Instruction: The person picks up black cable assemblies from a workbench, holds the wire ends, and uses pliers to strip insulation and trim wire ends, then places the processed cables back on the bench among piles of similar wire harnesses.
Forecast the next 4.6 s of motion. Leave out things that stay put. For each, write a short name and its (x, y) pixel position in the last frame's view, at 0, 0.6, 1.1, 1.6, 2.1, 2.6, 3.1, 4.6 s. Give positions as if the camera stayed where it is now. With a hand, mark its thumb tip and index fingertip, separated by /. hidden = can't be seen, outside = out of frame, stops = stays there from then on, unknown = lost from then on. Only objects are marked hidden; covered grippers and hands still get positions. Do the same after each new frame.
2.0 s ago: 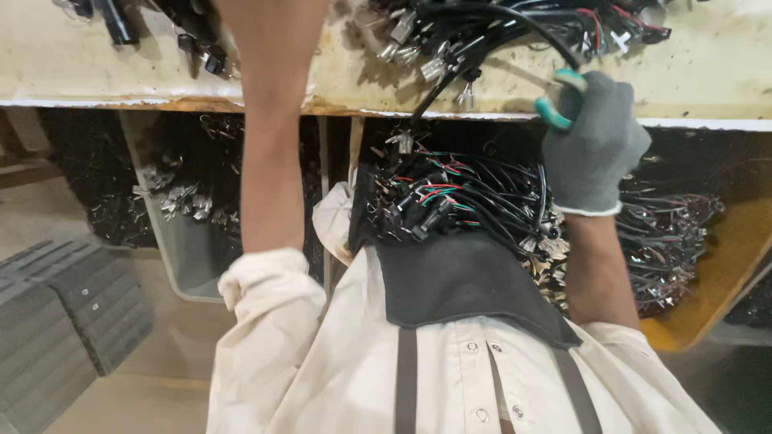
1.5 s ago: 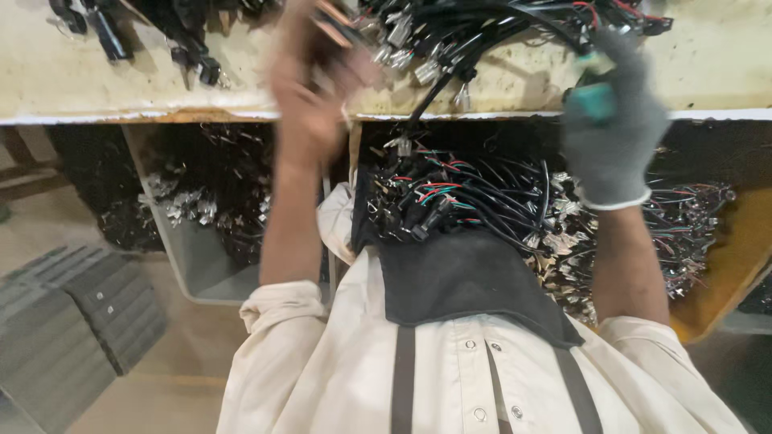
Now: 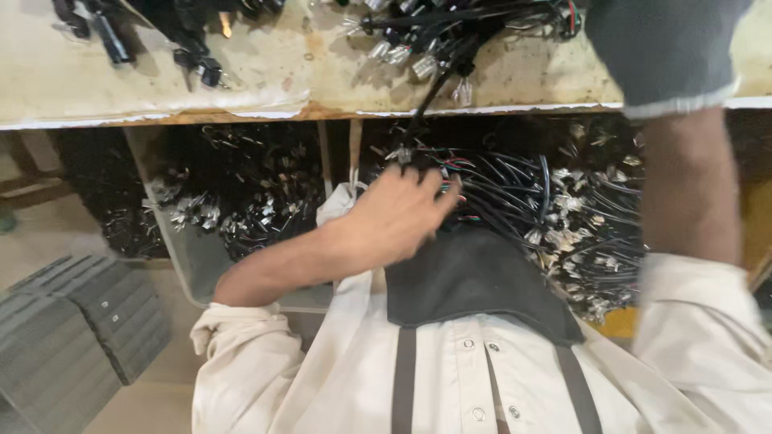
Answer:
teal-handled pliers: (580, 129) (493, 104) (460, 235) (692, 205) (559, 46) (542, 84) (529, 187) (636, 80)
black cable assembly: hidden (434, 34) (410, 81) (417, 88) (504, 220) hidden hidden hidden
black key switch barrel: hidden (250, 6) (443, 164) (453, 190) (432, 209) hidden hidden hidden
black cable assembly: hidden hidden hidden hidden (477, 16) (471, 47) (359, 154) hidden
black key switch barrel: hidden hidden (311, 33) (311, 33) (311, 33) (427, 124) (446, 168) hidden
left hand: (434, 222)/(477, 180) (265, 32)/outside (459, 170)/(468, 141) (478, 208)/(479, 163) (353, 78)/(304, 30) (417, 155)/(421, 90) (471, 171)/(478, 141) unknown
right hand: (623, 3)/outside (535, 115)/(533, 93) (482, 187)/(472, 167) (503, 161)/(522, 129) (565, 55)/(581, 28) (552, 85)/(575, 48) (491, 170)/(491, 162) (621, 34)/(642, 30)

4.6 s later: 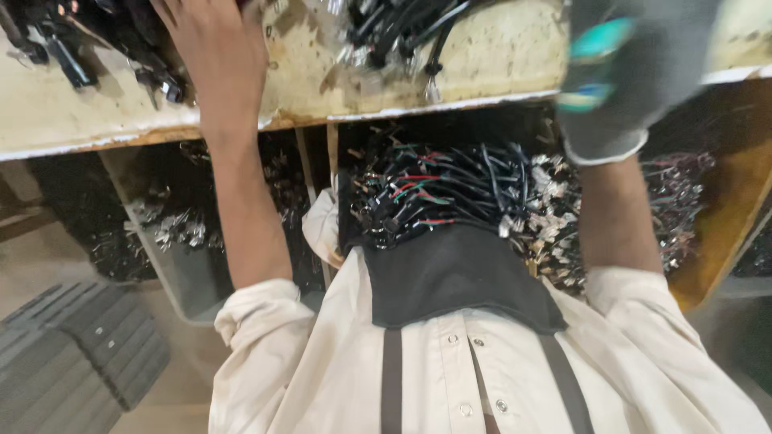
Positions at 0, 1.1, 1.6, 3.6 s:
teal-handled pliers: (591, 66) (473, 235) (508, 137) (562, 191)
right hand: (573, 23)/(591, 17) (453, 196)/(465, 190) (460, 169)/(467, 163) (478, 159)/(487, 156)

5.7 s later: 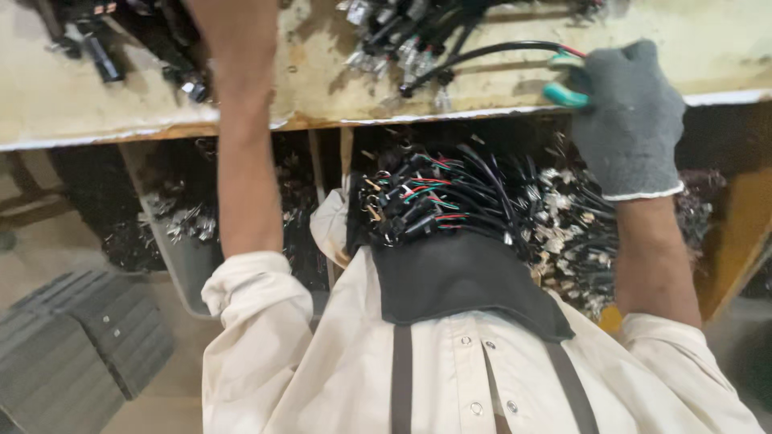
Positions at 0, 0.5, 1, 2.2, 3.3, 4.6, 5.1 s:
teal-handled pliers: (569, 87) (607, 90) (526, 164) (543, 80) (549, 125) (646, 104) (638, 79)
black cable assembly: (495, 48) (450, 55) (399, 97) hidden hidden hidden hidden
black key switch barrel: hidden (437, 142) (447, 169) hidden hidden hidden hidden
black cable assembly: hidden hidden hidden (470, 33) (413, 43) (410, 117) hidden
black key switch barrel: hidden hidden hidden (251, 20) (454, 159) (443, 198) hidden
right hand: (570, 86)/(589, 72) (568, 91)/(571, 104) (490, 165)/(494, 152) (547, 92)/(560, 62) (538, 118)/(523, 100) (519, 167)/(520, 145) (612, 52)/(630, 44)

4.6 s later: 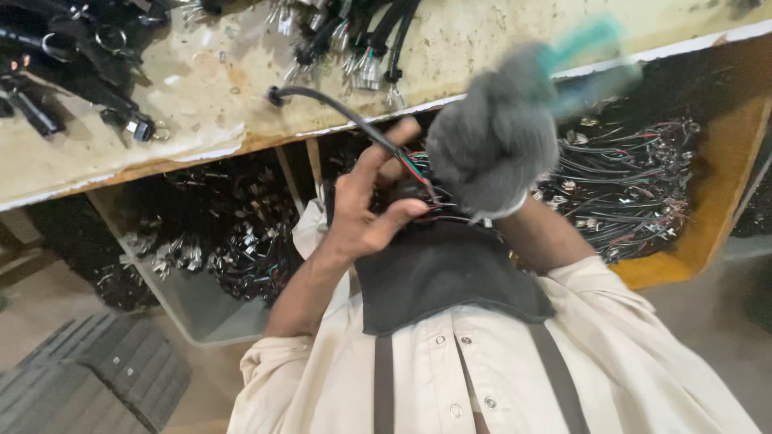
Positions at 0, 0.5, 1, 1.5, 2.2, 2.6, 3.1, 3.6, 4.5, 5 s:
teal-handled pliers: (579, 70) (577, 42) (494, 108) (463, 62) (422, 216) (620, 149) (561, 97) (519, 60) (406, 238) (651, 143)
black cable assembly: hidden hidden (424, 4) (393, 9) (384, 106) (343, 117) (452, 193) hidden hidden hidden
black key switch barrel: hidden hidden hidden outside (389, 167) (402, 189) hidden hidden hidden hidden
black cable assembly: hidden hidden hidden hidden hidden hidden hidden outside (362, 71) (362, 97)
black key switch barrel: hidden hidden hidden hidden hidden hidden hidden hidden (378, 160) (383, 184)
left hand: (426, 196)/(407, 122) (282, 63)/outside outside (195, 5)/outside (413, 180)/(408, 136) (419, 193)/(413, 161) (390, 224)/(387, 155) unknown
right hand: (470, 151)/(467, 129) (549, 19)/(563, 9) (504, 95)/(504, 78) (466, 67)/(482, 31) (431, 206)/(426, 165) (520, 141)/(510, 165) unknown

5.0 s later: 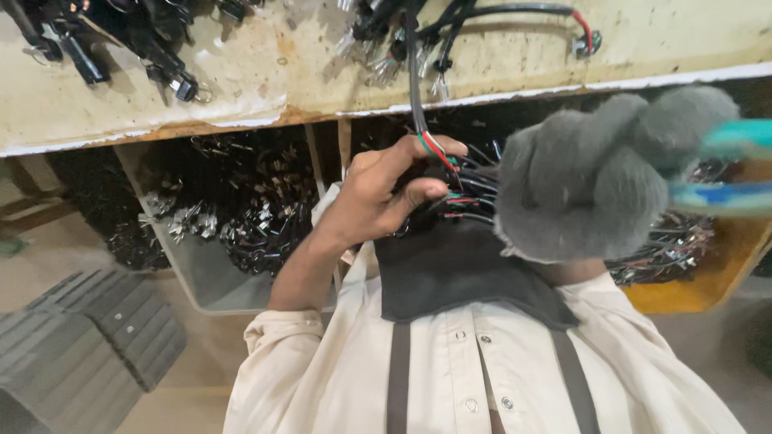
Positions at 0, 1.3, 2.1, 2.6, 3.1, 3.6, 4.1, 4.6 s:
teal-handled pliers: (718, 169) (593, 105) (564, 71) (569, 23) (563, 21) (446, 241) (450, 239) (668, 171)
black cable assembly: (507, 8) (507, 8) (472, 41) outside hidden hidden hidden hidden
black key switch barrel: hidden hidden (409, 213) (424, 235) (326, 152) (409, 176) (412, 178) (422, 191)
left hand: (443, 188)/(449, 148) (436, 193)/(433, 139) (400, 277)/(424, 257) (408, 265)/(439, 216) (334, 175)/(337, 133) (433, 185)/(440, 148) (443, 173)/(452, 155) (451, 202)/(454, 170)
right hand: (532, 166)/(524, 153) (499, 118)/(530, 79) (524, 79)/(546, 58) (558, 17)/outside (559, 33)/(570, 19) (449, 201)/(456, 191) (465, 201)/(463, 189) (526, 183)/(529, 175)

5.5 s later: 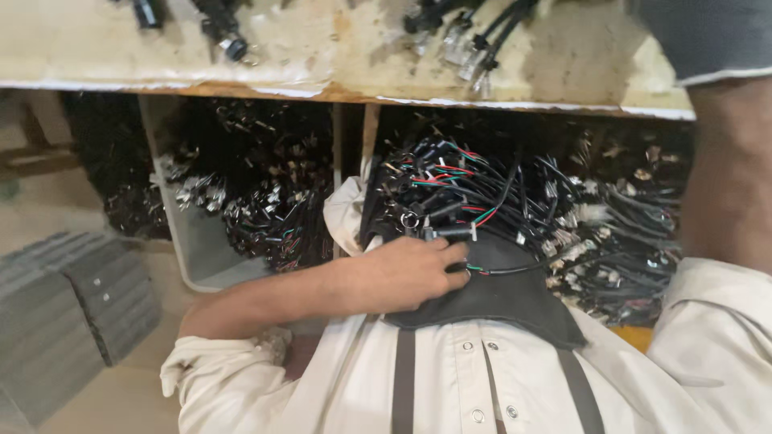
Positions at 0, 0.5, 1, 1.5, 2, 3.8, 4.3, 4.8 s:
teal-handled pliers: (584, 117) (540, 87) (680, 77) (572, 81) (501, 200) (554, 69) (606, 43) (646, 39)
black cable assembly: (519, 269) (532, 242) stops
black key switch barrel: (449, 259) (451, 238) stops
black cable assembly: hidden (509, 19) (542, 22) (511, 27) (491, 80) hidden hidden hidden
black key switch barrel: hidden hidden (297, 20) (386, 23) (457, 160) hidden hidden hidden
black cable assembly: hidden hidden hidden hidden hidden outside (523, 0) (505, 19)
black key switch barrel: hidden hidden hidden hidden hidden hidden (448, 148) (465, 147)
left hand: (425, 286)/(459, 275) outside outside (393, 41)/outside (475, 169)/(488, 132) outside (474, 153)/(471, 154) (469, 155)/(488, 136)

